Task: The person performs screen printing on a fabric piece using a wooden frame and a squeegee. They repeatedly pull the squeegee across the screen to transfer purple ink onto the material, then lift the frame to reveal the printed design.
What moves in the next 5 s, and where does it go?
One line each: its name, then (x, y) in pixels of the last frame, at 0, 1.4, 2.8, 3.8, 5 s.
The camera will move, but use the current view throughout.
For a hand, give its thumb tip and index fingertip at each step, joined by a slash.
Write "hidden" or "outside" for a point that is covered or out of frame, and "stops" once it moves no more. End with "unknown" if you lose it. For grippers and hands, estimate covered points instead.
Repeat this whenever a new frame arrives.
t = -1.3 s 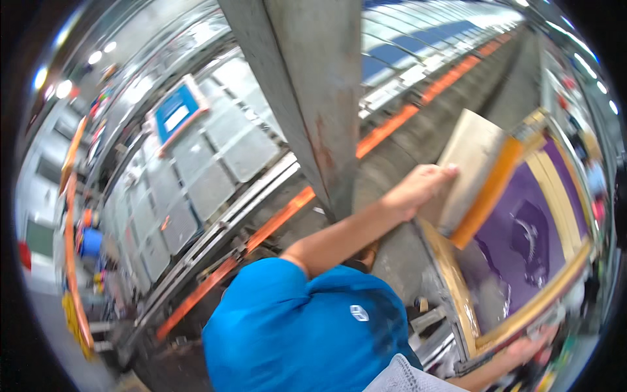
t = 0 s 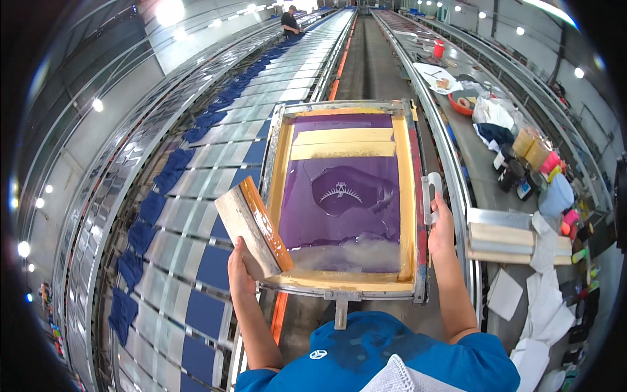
screen printing frame with purple mesh: (343, 193) (370, 55) (374, 32) (371, 25) (390, 21)
wooden squeegee with orange blade: (254, 228) (318, 78) (339, 44) (337, 33) (373, 26)
left hand: (238, 237)/(250, 234) (310, 74)/(312, 83) (334, 40)/(334, 46) (335, 29)/(332, 35) (370, 24)/(371, 27)
right hand: (439, 194)/(438, 209) (410, 77)/(408, 83) (397, 46)/(395, 48) (387, 30)/(384, 33) (405, 33)/(408, 35)

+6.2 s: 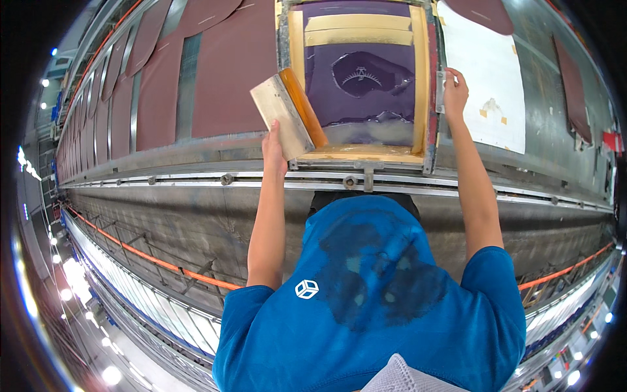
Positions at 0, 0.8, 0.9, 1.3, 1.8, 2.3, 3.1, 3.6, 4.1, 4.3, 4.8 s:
screen printing frame with purple mesh: (360, 73) (351, 61) stops
wooden squeegee with orange blade: (289, 114) (367, 104) (348, 103) (261, 111) (341, 122) (334, 106) (332, 159) (358, 63) (357, 100) (357, 83) (344, 144)
left hand: (274, 119)/(281, 120) (366, 115)/(354, 110) (349, 116)/(337, 112) (271, 123)/(259, 122) (320, 137)/(333, 118) (310, 119)/(325, 104) (307, 171)/(324, 153) (334, 72)/(342, 60) (331, 106)/(343, 93) (331, 88)/(342, 76) (322, 157)/(334, 138)
right hand: (448, 73)/(444, 70) (405, 56)/(403, 52) (403, 58)/(401, 54) (403, 58)/(401, 54) (398, 63)/(398, 57) (393, 56)/(393, 50) (422, 77)/(420, 73) (380, 75)/(383, 62) (388, 108)/(383, 92) (385, 90)/(382, 75) (402, 113)/(410, 102)

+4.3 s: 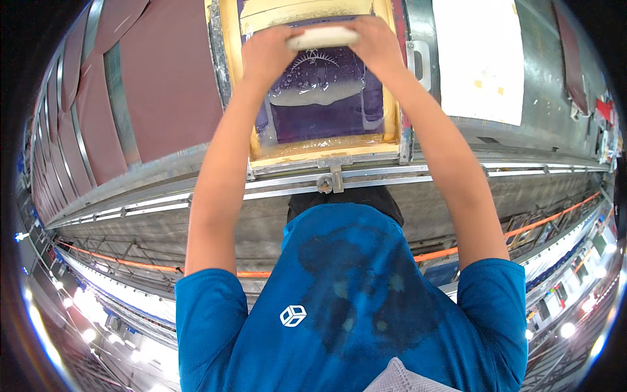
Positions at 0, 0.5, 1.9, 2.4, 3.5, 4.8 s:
screen printing frame with purple mesh: (315, 56) (315, 56) (234, 56) (253, 67) (253, 67) (218, 34)
wooden squeegee with orange blade: (321, 38) (316, 105) (261, 130) (257, 29) (284, 106) (250, 94)
left hand: (291, 49)/(302, 33) (294, 122)/(304, 101) (238, 147)/(246, 127) (234, 49)/(242, 32) (261, 116)/(266, 100) (229, 125)/(230, 98)
right hand: (354, 42)/(350, 26) (377, 64)/(384, 51) (333, 15)/(334, 13) (285, 31)/(285, 15) (316, 102)/(317, 81) outside

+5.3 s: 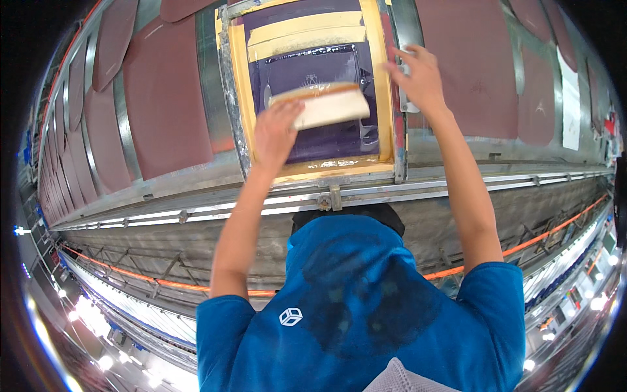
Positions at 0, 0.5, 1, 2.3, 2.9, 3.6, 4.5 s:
wooden squeegee with orange blade: (319, 106) (323, 117) (320, 67) (336, 143) (338, 166) (322, 99) (355, 132)
left hand: (289, 125)/(302, 103) (292, 125)/(305, 110) (291, 81)/(299, 63) (309, 172)/(317, 145) (307, 185)/(321, 161) (295, 107)/(306, 92) (327, 150)/(337, 127)
right hand: (388, 64)/(395, 52) (365, 117)/(355, 101) (357, 74)/(351, 57) (425, 70)/(422, 65) (428, 77)/(429, 70) (359, 100)/(350, 86) (438, 75)/(444, 67)

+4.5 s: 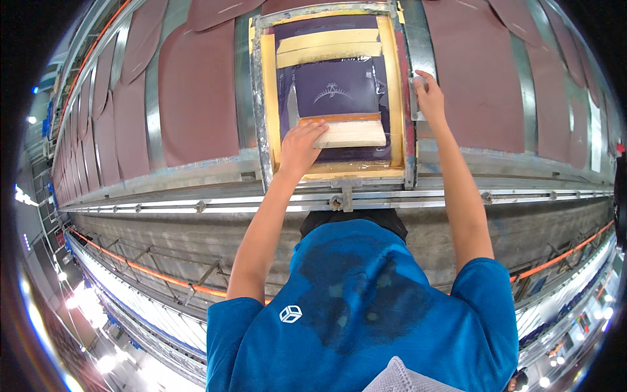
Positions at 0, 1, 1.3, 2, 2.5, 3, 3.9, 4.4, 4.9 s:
screen printing frame with purple mesh: (332, 88) (277, 105) (325, 93) (334, 90) (334, 90) (334, 90) (332, 106) (337, 110) (337, 110)
wooden squeegee with orange blade: (342, 131) (294, 158) (332, 166) (345, 136) (342, 94) (338, 133) (340, 149) (342, 157) (342, 119)
left hand: (318, 146)/(326, 126) (269, 185)/(278, 161) (303, 182)/(317, 164) (318, 144)/(331, 131) (312, 102)/(323, 86) (313, 146)/(323, 127) (316, 168)/(326, 149) (315, 174)/(327, 158) (315, 127)/(327, 115)
right hand: (416, 81)/(423, 74) (364, 75)/(363, 74) (409, 80)/(411, 78) (382, 147)/(376, 129) (377, 104)/(373, 87) (407, 83)/(412, 78) (413, 91)/(413, 89) (417, 101)/(421, 95) (375, 129)/(368, 109)

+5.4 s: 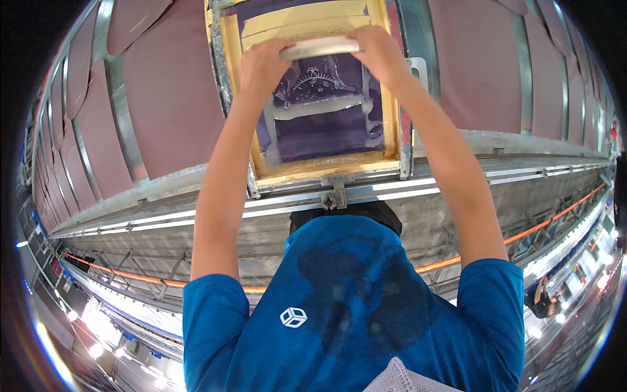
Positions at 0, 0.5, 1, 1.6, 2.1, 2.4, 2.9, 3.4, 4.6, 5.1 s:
screen printing frame with purple mesh: (313, 75) (313, 75) (327, 51) (280, 47) (294, 48) (294, 48) (294, 48) (288, 53) (297, 61) (296, 65)
wooden squeegee with orange blade: (319, 47) (311, 67) (332, 80) (292, 135) (292, 44) (308, 52) (292, 28) (300, 99) (309, 132) (301, 49)
left hand: (287, 58)/(291, 42) (280, 82)/(287, 67) (301, 108)/(310, 86) (265, 158)/(273, 140) (256, 63)/(264, 45) (281, 66)/(288, 52) (260, 41)/(269, 25) (267, 118)/(275, 97) (284, 152)/(294, 131) (266, 64)/(275, 48)
right hand: (355, 54)/(349, 34) (390, 62)/(400, 50) (430, 37)/(428, 36) (397, 19)/(395, 19) (326, 39)/(330, 16) (347, 56)/(337, 41) (329, 29)/(326, 14) (394, 36)/(406, 26) (389, 44)/(390, 42) (327, 52)/(331, 28)

